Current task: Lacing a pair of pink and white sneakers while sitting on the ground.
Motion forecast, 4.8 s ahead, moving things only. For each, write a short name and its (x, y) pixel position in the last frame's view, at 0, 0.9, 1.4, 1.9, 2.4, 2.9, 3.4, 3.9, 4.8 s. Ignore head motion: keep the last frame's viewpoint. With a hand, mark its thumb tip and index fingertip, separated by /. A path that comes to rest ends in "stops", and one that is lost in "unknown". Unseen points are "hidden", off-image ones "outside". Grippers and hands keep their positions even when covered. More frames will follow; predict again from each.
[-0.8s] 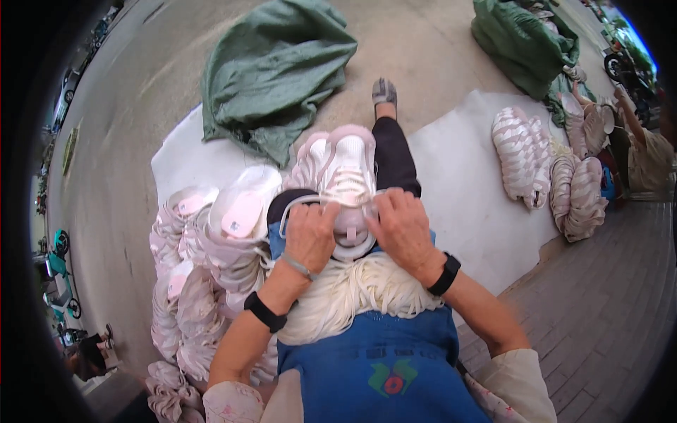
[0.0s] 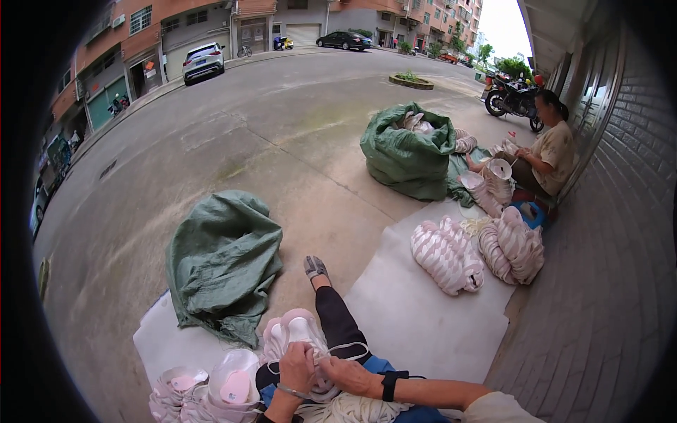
pink and white sneaker upper: (307, 349) (312, 351) (312, 363) (307, 355) (307, 354) (307, 354) (312, 350) (268, 361) (224, 371)
cream shoelace: (318, 356) (310, 347) (308, 354) (304, 353) (303, 353) (306, 350) (303, 351) (241, 333) hidden
left hand: (311, 353)/(308, 352) (301, 341)/(299, 344) (304, 323)/(301, 327) (279, 354)/(278, 358) (302, 380)/(296, 376) (298, 371)/(288, 361) (344, 391)/(329, 387) (250, 346)/(262, 347) (200, 392)/(193, 390)
right hand: (330, 373)/(325, 363) (330, 369)/(330, 365) (295, 321)/(297, 329) (328, 347)/(327, 341) (317, 338)/(321, 337) (334, 332)/(331, 330) (331, 328)/(328, 336) (328, 363)/(321, 351) (311, 356)/(315, 341)

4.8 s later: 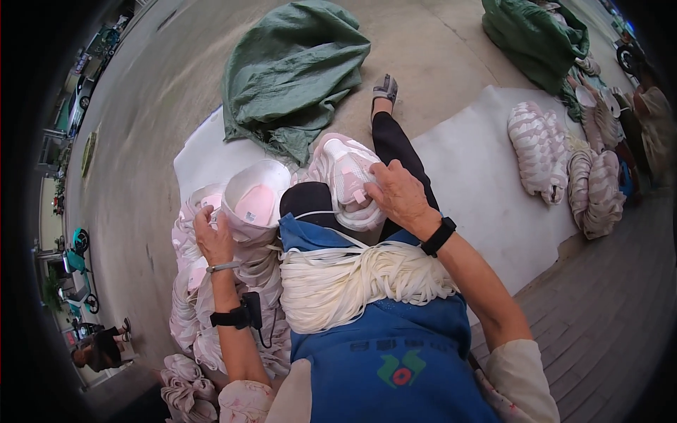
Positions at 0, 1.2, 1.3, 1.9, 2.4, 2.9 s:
left hand: (220, 213)/(213, 210) (332, 136)/(332, 162) (334, 136)/(335, 161) (317, 135)/(314, 144) (341, 130)/(350, 142) (330, 147)/(322, 139)
right hand: (367, 189)/(379, 172) (362, 221)/(377, 194) (364, 225)/(377, 196) (370, 229)/(378, 201) (374, 233)/(380, 205) (383, 228)/(385, 205)

